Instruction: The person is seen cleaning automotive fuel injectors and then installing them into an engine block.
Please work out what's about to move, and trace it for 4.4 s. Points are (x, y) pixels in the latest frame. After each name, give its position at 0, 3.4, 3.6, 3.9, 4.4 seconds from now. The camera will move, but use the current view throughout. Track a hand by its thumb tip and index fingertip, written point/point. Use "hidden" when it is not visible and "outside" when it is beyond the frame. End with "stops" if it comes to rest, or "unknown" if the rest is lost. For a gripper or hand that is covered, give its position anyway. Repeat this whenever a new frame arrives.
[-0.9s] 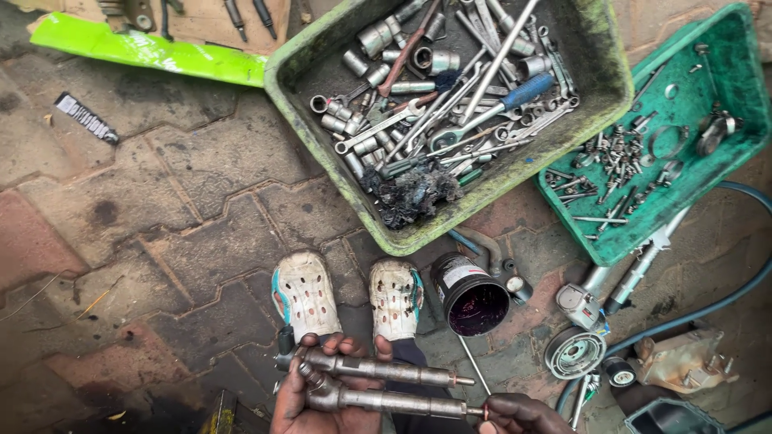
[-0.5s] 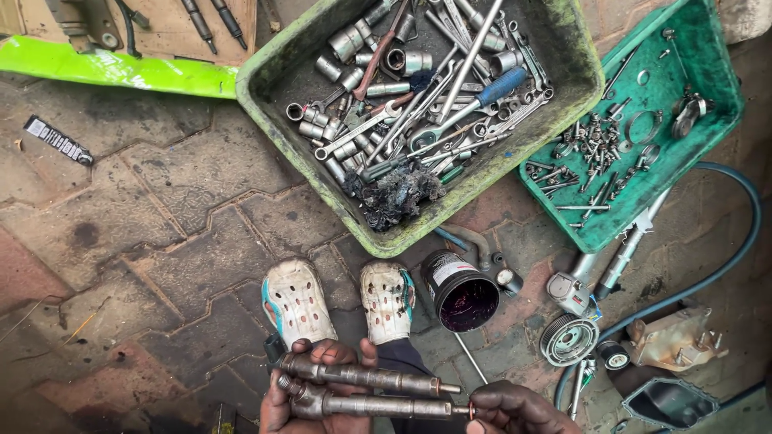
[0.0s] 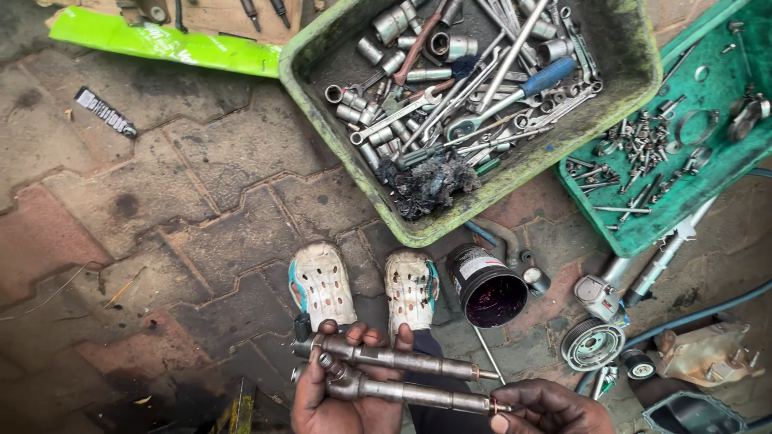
right hand: (503, 415)/(504, 396) outside (622, 171)/(550, 100) unknown

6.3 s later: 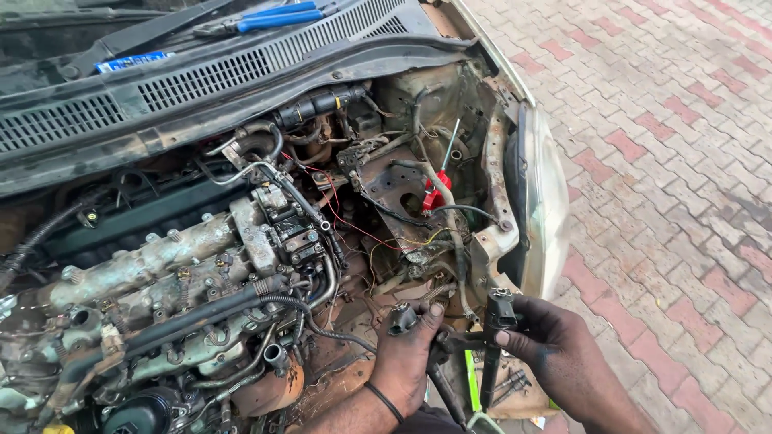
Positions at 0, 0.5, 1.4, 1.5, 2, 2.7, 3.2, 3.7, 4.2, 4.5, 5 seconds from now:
metal fuel injector: (428, 356) (488, 295) (471, 283) (454, 279) (370, 299) (50, 283) (92, 267) (118, 268) (126, 271) (121, 275) (121, 278)
metal fuel injector: (495, 341) (553, 289) (511, 255) (488, 251) (417, 256) (152, 246) (150, 240) (162, 245) (168, 245) (168, 251) (168, 253)
left hand: (435, 310)/(431, 316) (524, 277)/(503, 268) (495, 256)/(474, 248) (476, 251)/(455, 245) (389, 268)/(365, 265) (100, 256)/(80, 254) (124, 247)/(112, 246) (147, 256)/(129, 250) (136, 282)/(118, 257) (130, 291)/(112, 256) (124, 273)/(115, 268)
right hand: (496, 335)/(500, 308) (550, 302)/(542, 270) (503, 270)/(494, 243) (484, 263)/(472, 236) (413, 267)/(395, 241) (178, 261)/(148, 232) (167, 255)/(142, 232) (183, 251)/(154, 232) (195, 255)/(163, 228) (197, 249)/(166, 233) (172, 253)/(171, 238)

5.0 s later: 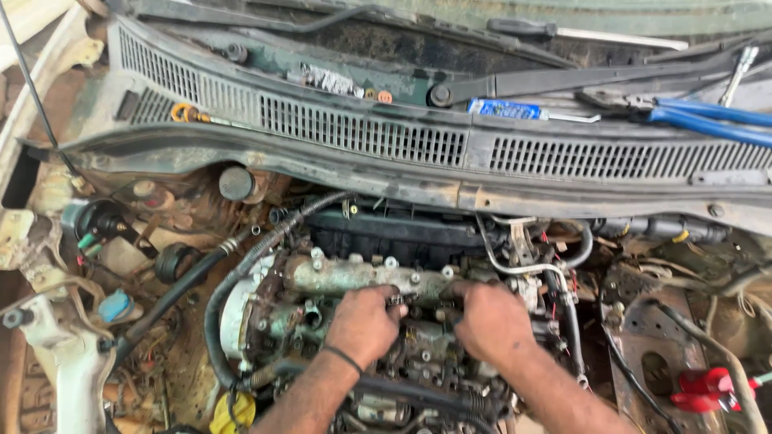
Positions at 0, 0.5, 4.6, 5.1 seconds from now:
metal fuel injector: (396, 306) (401, 287) hidden hidden
metal fuel injector: (449, 310) (446, 292) hidden hidden
left hand: (404, 306)/(394, 290) (407, 299)/(390, 291) outside outside
right hand: (452, 313)/(453, 292) (499, 356)/(510, 343) unknown

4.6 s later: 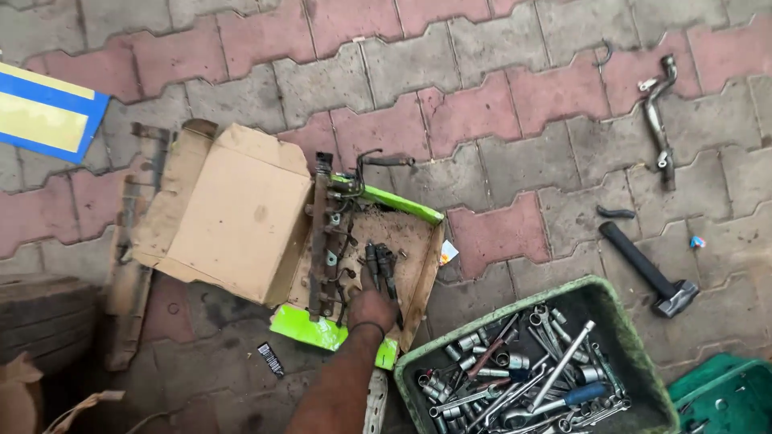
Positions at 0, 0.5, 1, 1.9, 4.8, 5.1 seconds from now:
pair of dark fuel injectors: (380, 265) (389, 266) (443, 419) (440, 414) hidden hidden
left hand: (396, 299)/(360, 261) (395, 258)/(365, 226) (443, 396)/(440, 381) (432, 392)/(438, 385) unknown

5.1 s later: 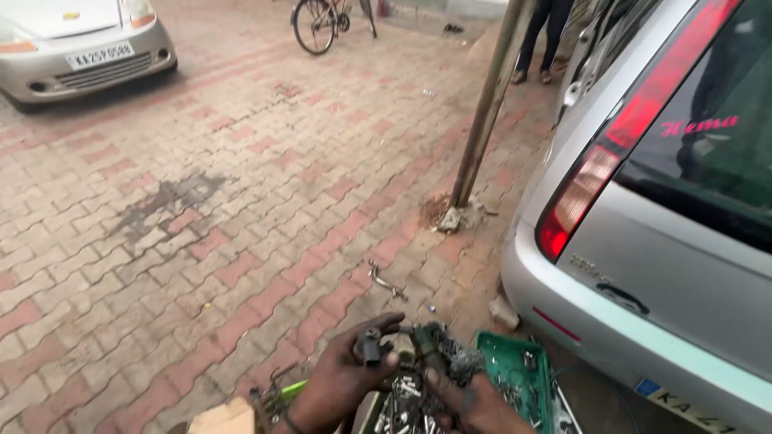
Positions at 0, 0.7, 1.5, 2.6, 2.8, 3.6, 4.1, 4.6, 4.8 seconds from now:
pair of dark fuel injectors: (398, 350) (353, 415) outside (317, 388) (330, 399) (375, 398) (357, 418) outside (360, 428)
dark greasy rag: (458, 359) outside (412, 421) outside (414, 415) (370, 430) outside outside outside
left hand: (385, 371)/(388, 336) (382, 409)/(362, 380) (384, 419)/(379, 394) (321, 338)/(318, 340) (337, 350)/(331, 351) (347, 377)/(350, 376) (372, 415)/(363, 401) (358, 410)/(348, 405) (362, 412)/(353, 407)
right hand: (451, 398)/(456, 424) (376, 433)/(378, 411) (427, 404)/outside outside (449, 389)/(431, 402) outside/(364, 424) outside outside outside

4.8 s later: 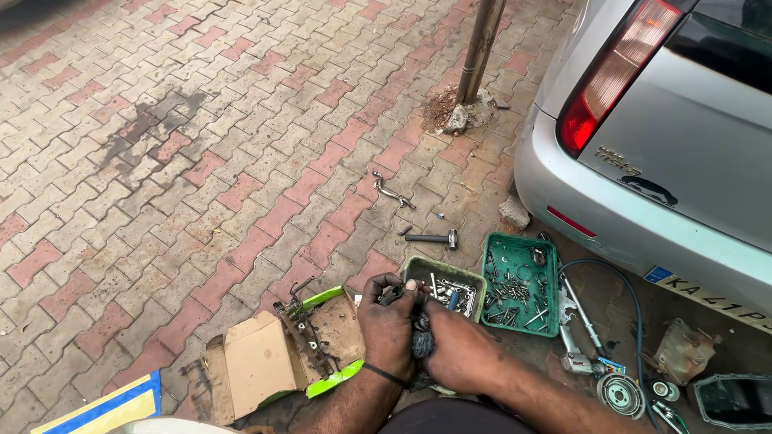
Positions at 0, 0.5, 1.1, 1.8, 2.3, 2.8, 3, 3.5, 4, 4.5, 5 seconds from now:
pair of dark fuel injectors: (404, 295) (389, 292) (394, 273) (390, 288) (386, 295) (404, 308) (422, 315) (417, 325) (415, 319) (405, 318) (386, 314)
dark greasy rag: (422, 338) (530, 326) (431, 319) (506, 319) (417, 264) (428, 281) (445, 312) (453, 315) (487, 270) (439, 258) (522, 305)
left hand: (405, 281)/(394, 278) (360, 248)/(356, 244) (421, 278)/(375, 245) (408, 281)/(404, 270) (418, 303)/(410, 282) (433, 317)/(438, 305) (446, 336)/(445, 320) (439, 339)/(444, 335) (426, 320)/(431, 323) (423, 334)/(427, 326) (395, 317)/(400, 304)
right hand: (420, 366)/(436, 324) (502, 345)/(519, 334) (413, 349)/(415, 312) (508, 286)/(502, 293) (427, 283)/(417, 262) (446, 308)/(439, 274) (444, 276)/(459, 285) (465, 347)/(456, 302) (517, 242)/(481, 247) (454, 231)/(451, 228) (518, 299)/(497, 279)

